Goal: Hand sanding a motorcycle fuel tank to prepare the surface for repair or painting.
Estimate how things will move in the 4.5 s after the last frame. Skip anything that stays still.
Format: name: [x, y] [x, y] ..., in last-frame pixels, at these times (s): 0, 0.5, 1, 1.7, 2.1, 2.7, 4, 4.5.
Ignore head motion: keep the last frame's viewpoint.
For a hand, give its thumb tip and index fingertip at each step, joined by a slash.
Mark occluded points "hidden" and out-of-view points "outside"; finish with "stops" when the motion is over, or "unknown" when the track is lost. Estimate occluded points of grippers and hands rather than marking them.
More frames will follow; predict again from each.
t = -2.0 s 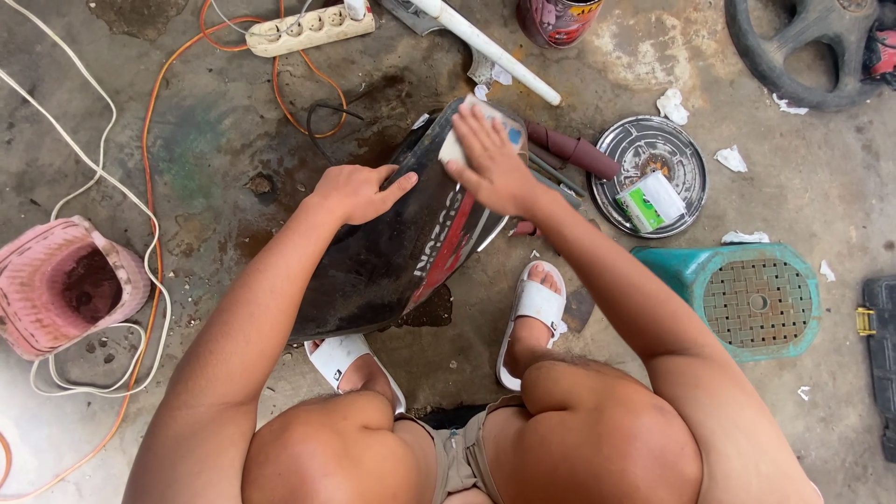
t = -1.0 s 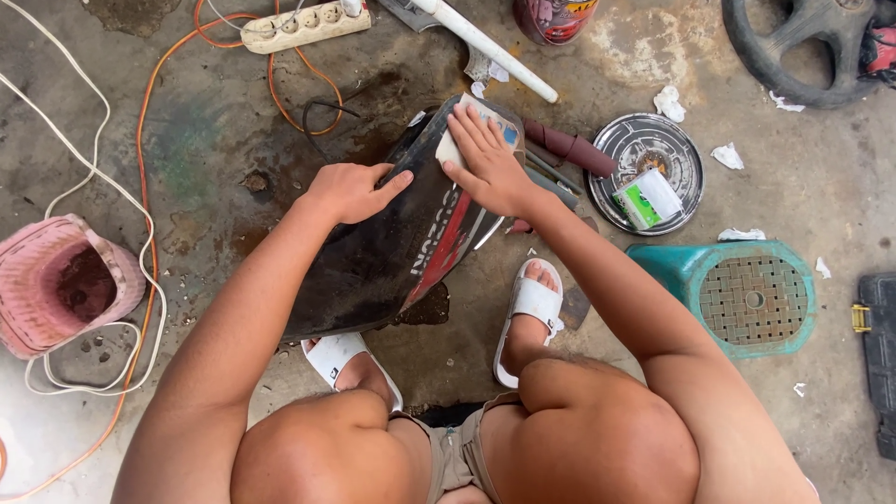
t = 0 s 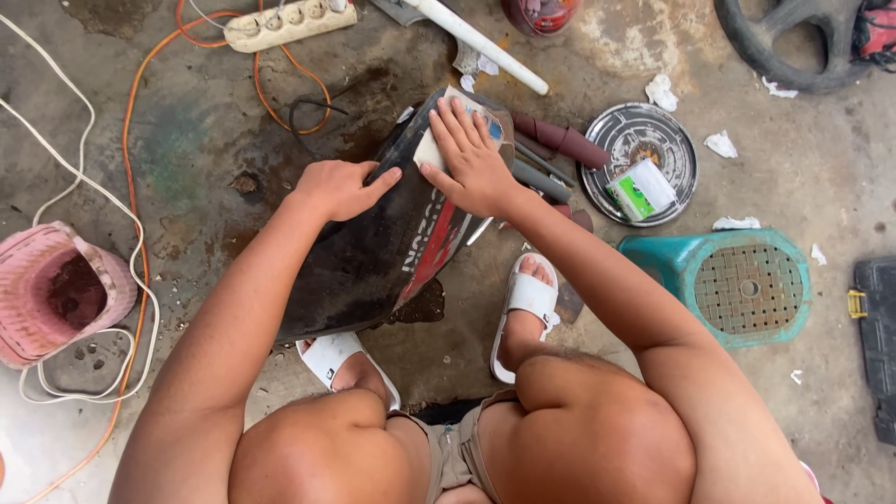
folded sheet of sandpaper: [459, 127] [476, 111] [471, 116] [483, 119] [476, 121] [464, 123] [450, 128] [474, 114]
right hand: [426, 160]/[435, 105] [438, 136]/[452, 93] [441, 136]/[451, 93] [447, 140]/[453, 101] [439, 145]/[450, 104] [433, 151]/[438, 107] [425, 165]/[430, 111] [436, 142]/[446, 97]

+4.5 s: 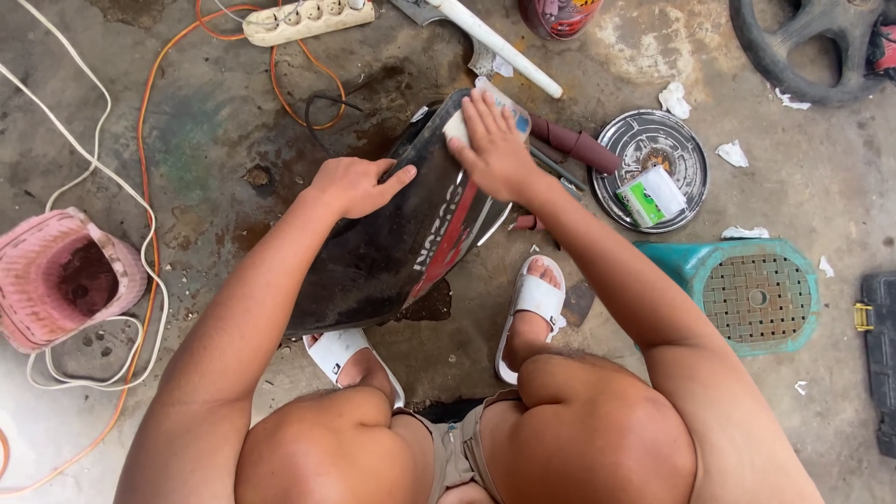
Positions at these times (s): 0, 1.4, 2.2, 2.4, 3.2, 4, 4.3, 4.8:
folded sheet of sandpaper: [487, 116] [489, 117] [519, 114] [482, 120] [449, 146] [488, 119] [452, 141] [491, 113]
left hand: [409, 173]/[388, 168] [410, 176]/[388, 168] [406, 172]/[387, 167] [405, 171]/[385, 168] [400, 157]/[388, 163] [408, 160]/[392, 164] stops
right hand: [449, 143]/[460, 99] [457, 141]/[464, 99] [489, 118]/[498, 92] [459, 150]/[462, 104] [427, 179]/[428, 126] [446, 151]/[462, 103] [429, 182]/[436, 124] [450, 151]/[464, 100]

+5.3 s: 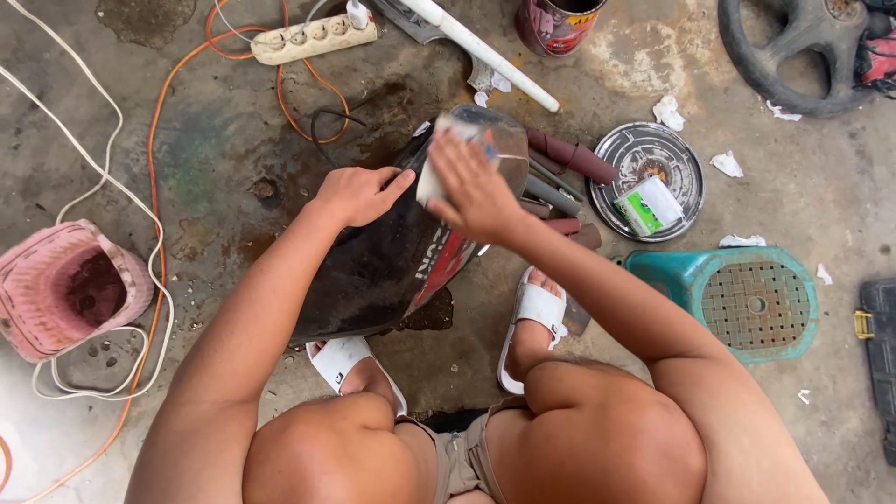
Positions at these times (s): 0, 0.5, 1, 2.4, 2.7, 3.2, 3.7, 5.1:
folded sheet of sandpaper: [454, 155] [457, 152] [484, 142] [454, 200] [502, 143] [457, 199] [493, 155] [463, 188]
right hand: [429, 204]/[433, 147] [432, 193]/[439, 139] [439, 191]/[460, 130] [423, 260]/[434, 188] [447, 198]/[477, 135] [425, 257]/[438, 185] [445, 213]/[478, 146] [428, 261]/[444, 178]

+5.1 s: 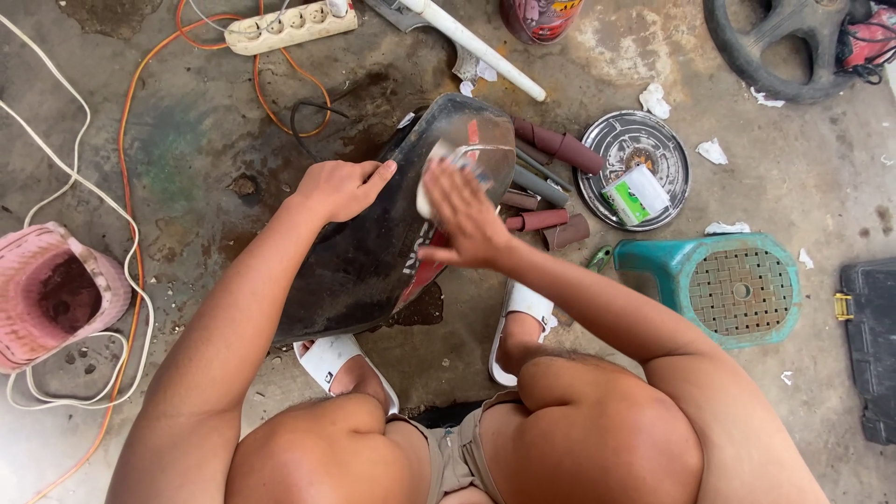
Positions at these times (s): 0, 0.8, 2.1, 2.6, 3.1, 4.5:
folded sheet of sandpaper: [451, 178] [461, 162] [452, 179] [437, 191] [464, 141] [478, 127]
right hand: [417, 253]/[431, 168] [423, 244]/[439, 161] [416, 255]/[430, 173] [418, 255]/[418, 178] [432, 212]/[443, 141] [427, 201]/[446, 131]

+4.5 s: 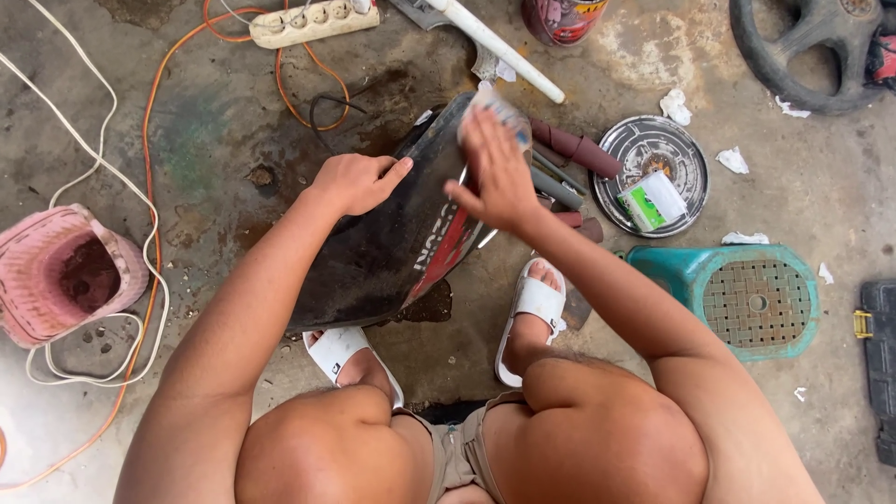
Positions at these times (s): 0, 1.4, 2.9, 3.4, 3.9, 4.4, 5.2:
folded sheet of sandpaper: [494, 123] [503, 121] [460, 183] [467, 156] [504, 127] [497, 128] [494, 129]
right hand: [440, 196]/[462, 126] [438, 198]/[472, 118] [431, 249]/[439, 176] [435, 223]/[453, 151] [446, 201]/[473, 130] [433, 192]/[467, 123] [445, 192]/[465, 133]

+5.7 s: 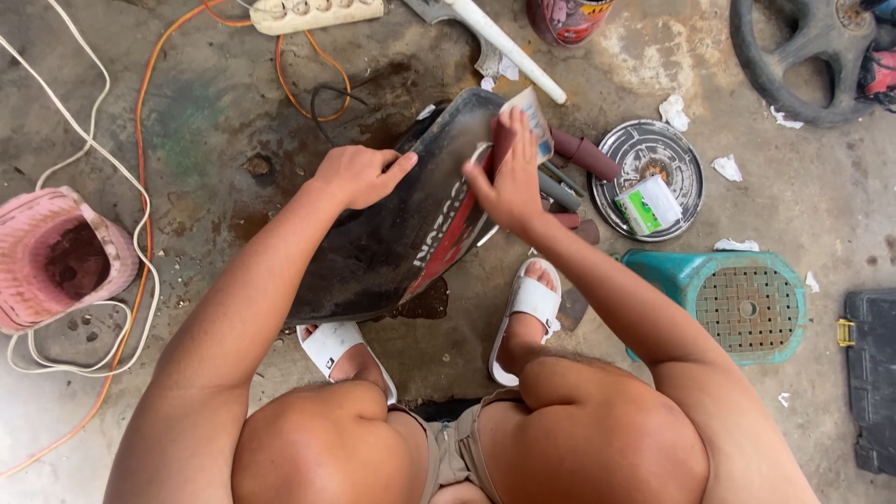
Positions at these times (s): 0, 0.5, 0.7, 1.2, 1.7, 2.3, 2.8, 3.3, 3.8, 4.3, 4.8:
folded sheet of sandpaper: [524, 126] [510, 138] [482, 139] [531, 138] [530, 141] [495, 140] [532, 123] [510, 133] [472, 163] [470, 156] [502, 128]
right hand: [461, 173]/[498, 114] [447, 190]/[485, 129] [442, 200]/[469, 136] [463, 184]/[504, 127] [463, 169]/[514, 124] [434, 192]/[483, 127] [457, 158]/[504, 108] [437, 182]/[483, 120] [421, 223]/[456, 151] [430, 222]/[454, 151] [447, 196]/[478, 131]

